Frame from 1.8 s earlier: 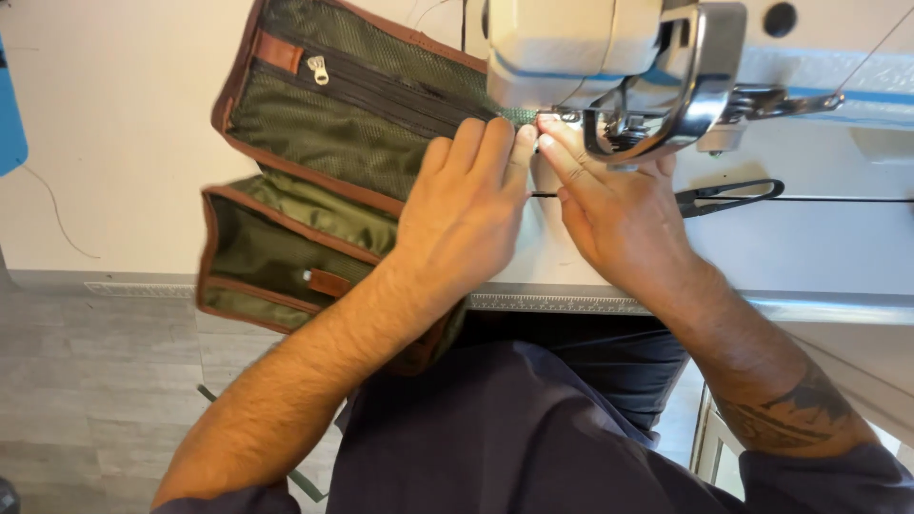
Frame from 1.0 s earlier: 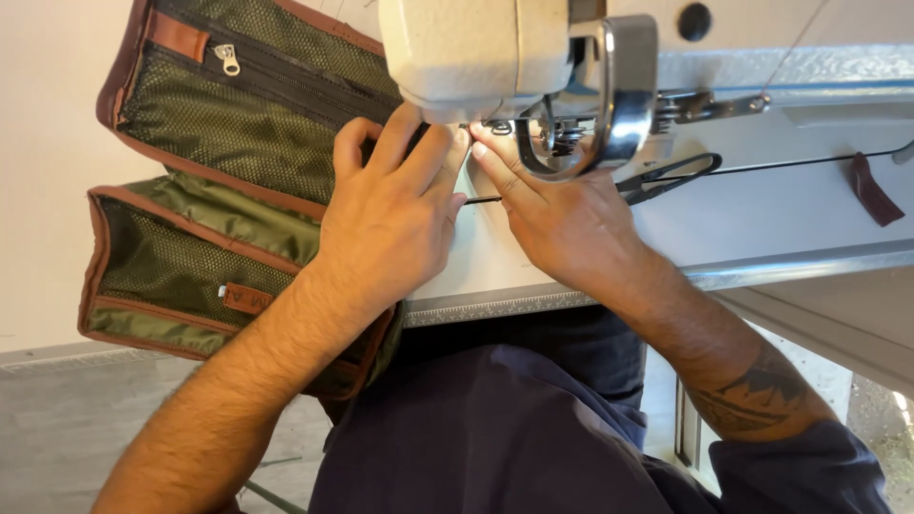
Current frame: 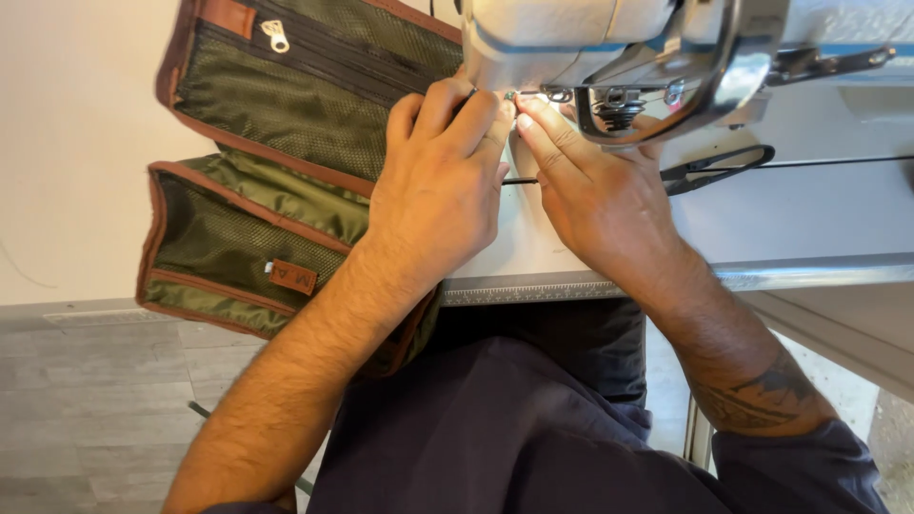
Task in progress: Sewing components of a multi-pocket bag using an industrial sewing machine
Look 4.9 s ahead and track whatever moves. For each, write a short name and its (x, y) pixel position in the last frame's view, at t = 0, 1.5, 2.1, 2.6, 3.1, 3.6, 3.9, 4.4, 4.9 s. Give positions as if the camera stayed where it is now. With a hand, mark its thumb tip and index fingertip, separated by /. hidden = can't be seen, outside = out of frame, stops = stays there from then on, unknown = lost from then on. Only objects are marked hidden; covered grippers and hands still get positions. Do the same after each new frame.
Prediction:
olive green multi-pocket bag with brown trim: (331, 174) (334, 205) (320, 194) (359, 234) (413, 270) (401, 227) (393, 223) (394, 226) (400, 217)
left hand: (499, 164)/(501, 122) (238, 310)/(77, 306) (104, 356)/(80, 364) (214, 464)/(211, 478) (294, 502)/(296, 465) (524, 235)/(514, 140) (522, 232)/(507, 141) (507, 236)/(505, 165) (519, 227)/(494, 175)
right hand: (557, 156)/(520, 119) (543, 185)/(527, 175) (518, 208)/(502, 180) (533, 228)/(523, 180) (551, 167)/(550, 155) (540, 154)/(553, 162) (544, 131)/(547, 159) (542, 137)/(551, 177) (559, 147)/(565, 121)

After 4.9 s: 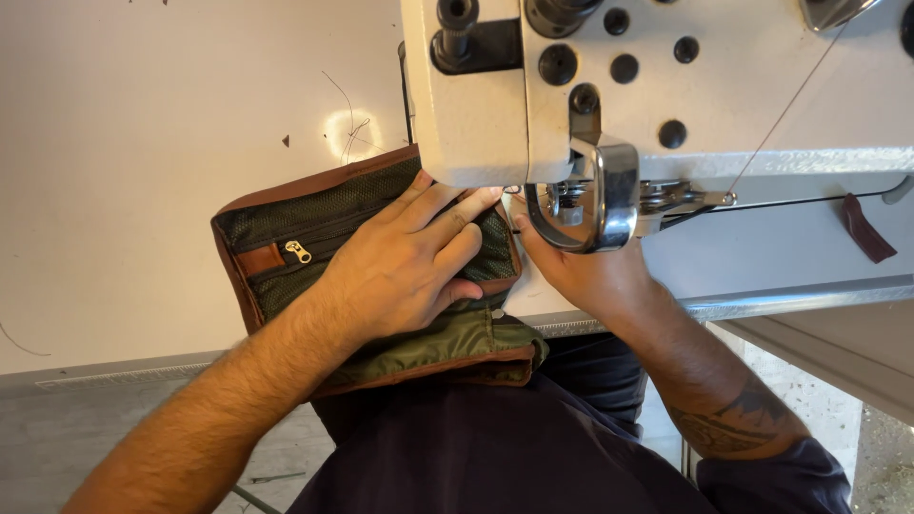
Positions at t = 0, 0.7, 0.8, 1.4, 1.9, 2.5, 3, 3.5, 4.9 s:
olive green multi-pocket bag with brown trim: (378, 286) (375, 296) (375, 298) (373, 291) (374, 294) (362, 290) (359, 290) (355, 290) (362, 276)
left hand: (487, 292)/(462, 245) (459, 210)/(467, 193) (459, 210)/(469, 191) (472, 215)/(471, 203) (464, 217)/(479, 197) (458, 212)/(473, 193) (459, 210)/(472, 194) (464, 203)/(470, 192) (463, 257)/(463, 216)
right hand: (519, 217)/(522, 195) (523, 224)/(493, 193) (520, 226)/(490, 193) (522, 228)/(494, 196) (524, 228)/(496, 202) (516, 236)/(489, 203) (510, 241)/(487, 204) (513, 240)/(488, 201) (534, 210)/(516, 201)

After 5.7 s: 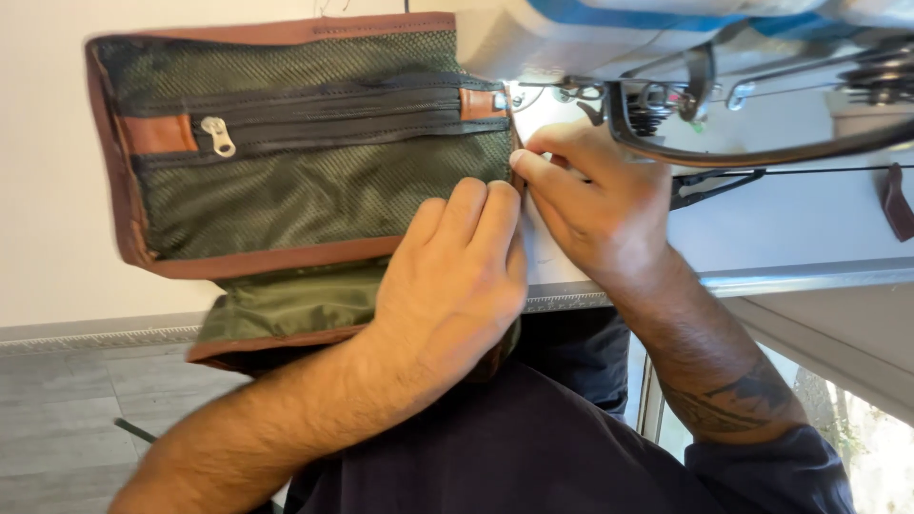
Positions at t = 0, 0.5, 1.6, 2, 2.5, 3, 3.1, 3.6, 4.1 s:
olive green multi-pocket bag with brown trim: (326, 240) (329, 199) (337, 192) (324, 207) stops
left hand: (500, 218)/(504, 215) (520, 185)/(519, 163) (514, 210)/(522, 160) (524, 221)/(483, 129) (529, 213)/(485, 123) (519, 212)/(491, 104) (519, 214)/(491, 102) (523, 214)/(491, 105) (529, 209)/(489, 107)
right hand: (524, 148)/(520, 156) (554, 120)/(548, 137) (545, 109)/(535, 94) (542, 144)/(508, 105) (540, 151)/(510, 117) (529, 154)/(508, 117) stops

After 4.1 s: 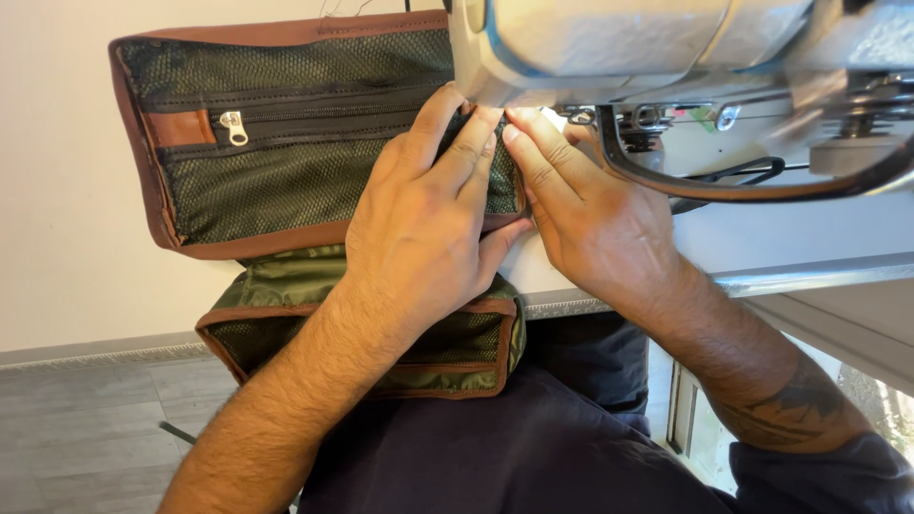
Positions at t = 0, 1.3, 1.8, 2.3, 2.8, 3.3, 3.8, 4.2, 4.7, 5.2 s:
right hand: (533, 167)/(510, 125) (545, 179)/(516, 146) (550, 179)/(517, 146) (551, 178)/(516, 142) (552, 180)/(517, 140) (560, 187)/(519, 141) (556, 181)/(518, 137) (555, 180)/(517, 139) (558, 185)/(519, 142) (556, 187)/(519, 149)

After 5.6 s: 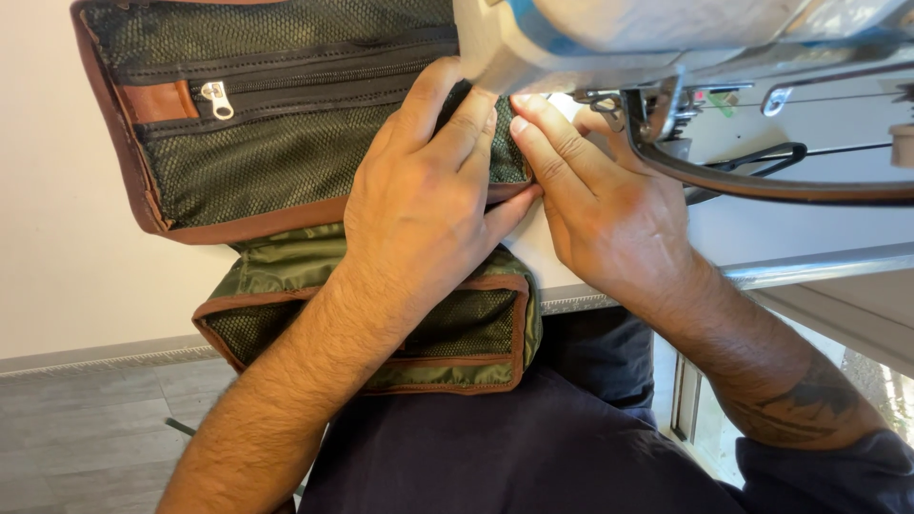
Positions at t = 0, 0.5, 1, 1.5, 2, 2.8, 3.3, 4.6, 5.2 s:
olive green multi-pocket bag with brown trim: (336, 204) (338, 202) (338, 199) (338, 197) (328, 197) (307, 216) (298, 180) (309, 154) (316, 170)
left hand: (532, 191)/(481, 114) (531, 193)/(479, 123) (534, 193)/(485, 108) (533, 190)/(481, 119) (509, 207)/(459, 136) (429, 498)/(445, 440) (401, 461)/(431, 395) (493, 144)/(490, 168) (480, 159)/(469, 182)
right hand: (561, 163)/(519, 119) (563, 165)/(520, 119) (563, 157)/(524, 121) (560, 158)/(525, 119) (568, 147)/(566, 133) (509, 172)/(507, 180) (533, 163)/(539, 190) (569, 122)/(537, 144) (544, 120)/(540, 119)

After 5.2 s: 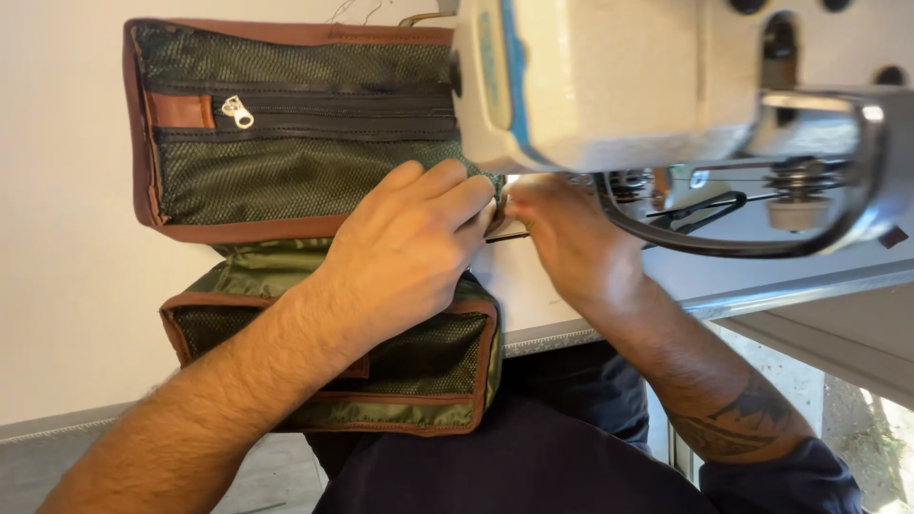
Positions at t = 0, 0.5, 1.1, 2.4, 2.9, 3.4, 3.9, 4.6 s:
olive green multi-pocket bag with brown trim: (321, 228) (324, 231) (327, 230) (324, 233) (320, 235) (320, 232) (268, 295) (288, 313)
left hand: (463, 223)/(453, 242) (479, 219)/(464, 229) (500, 221)/(489, 201) (477, 208)/(485, 203) (484, 211)/(471, 220) (490, 211)/(470, 217) (431, 469)/(455, 422) (364, 440)/(389, 451)
right hand: (516, 194)/(512, 194) (531, 205)/(505, 190) (556, 217)/(506, 192) (555, 223)/(508, 192) (547, 233)/(507, 198) (540, 242)/(507, 202) (528, 261)/(515, 254) (450, 280)/(440, 255)

